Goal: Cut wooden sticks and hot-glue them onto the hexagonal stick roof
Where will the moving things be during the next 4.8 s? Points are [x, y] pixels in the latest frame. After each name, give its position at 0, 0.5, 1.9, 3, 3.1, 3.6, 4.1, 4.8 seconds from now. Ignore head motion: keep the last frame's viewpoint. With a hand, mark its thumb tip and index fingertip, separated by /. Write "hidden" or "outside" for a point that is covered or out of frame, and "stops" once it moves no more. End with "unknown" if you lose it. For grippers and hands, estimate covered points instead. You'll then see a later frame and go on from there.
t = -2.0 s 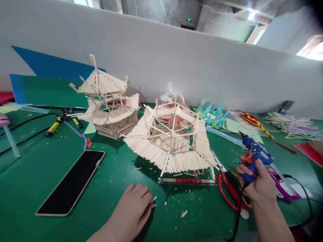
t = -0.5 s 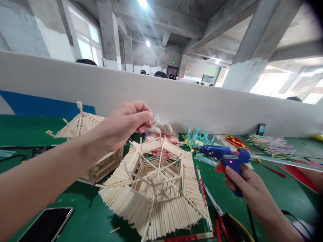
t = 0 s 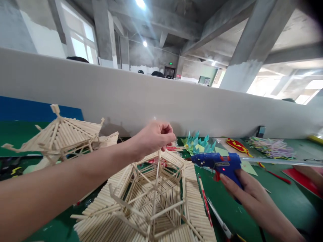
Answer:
blue hot glue gun: [222, 165] [224, 165] [223, 166] [223, 166] [223, 166] [229, 170] [239, 177] [239, 180]
short wooden stick piece: hidden hidden hidden hidden hidden [186, 150] [186, 158] [185, 159]
left hand: [175, 139]/[173, 140] [175, 137]/[174, 135] [182, 143]/[178, 145] [183, 144]/[180, 146] [184, 145]/[180, 147] [187, 151]/[186, 154] [187, 157]/[186, 160] [187, 159]/[187, 162]
right hand: [222, 176]/[225, 185] [224, 176]/[226, 185] [222, 177]/[226, 188] [223, 178]/[228, 188] [223, 178]/[228, 188] [228, 179]/[226, 188] [240, 184]/[241, 199] [239, 185]/[241, 199]

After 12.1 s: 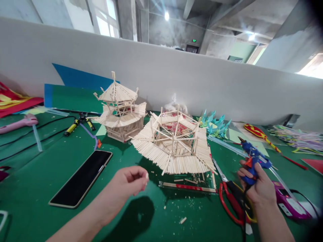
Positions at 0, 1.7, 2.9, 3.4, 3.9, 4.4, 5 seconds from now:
blue hot glue gun: [254, 159] [248, 142] [237, 143] [238, 145] [237, 143] [238, 148] [249, 144]
short wooden stick piece: [147, 176] [167, 108] [197, 120] [197, 124] [198, 126] [197, 127] [196, 130]
left hand: [148, 180]/[149, 188] [171, 110]/[171, 109] [195, 121]/[199, 123] [198, 123]/[200, 128] [197, 125]/[197, 130] [198, 127]/[197, 132] [197, 129]/[195, 134]
right hand: [254, 163]/[244, 162] [243, 150]/[234, 152] [235, 150]/[230, 154] [234, 152]/[233, 160] [234, 151]/[233, 158] [235, 157]/[231, 155] [244, 153]/[240, 157]

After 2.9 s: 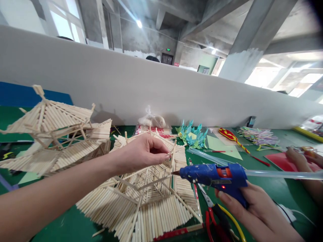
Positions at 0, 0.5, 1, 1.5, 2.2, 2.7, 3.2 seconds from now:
blue hot glue gun: [221, 177] [222, 180] [221, 177] [222, 180] [233, 176] [239, 177] [244, 177]
short wooden stick piece: [170, 156] [172, 160] [173, 160] [172, 162] [172, 166] stops
left hand: [168, 159]/[173, 162] [172, 161]/[175, 167] [172, 161]/[173, 166] [172, 165]/[172, 170] [172, 168]/[171, 174] [173, 170]/[174, 175] [173, 170]/[173, 176]
right hand: [220, 194]/[215, 192] [220, 195]/[220, 201] [220, 195]/[219, 198] [221, 197]/[216, 188] [230, 190]/[226, 194] [234, 188]/[233, 202] [239, 190]/[242, 208]

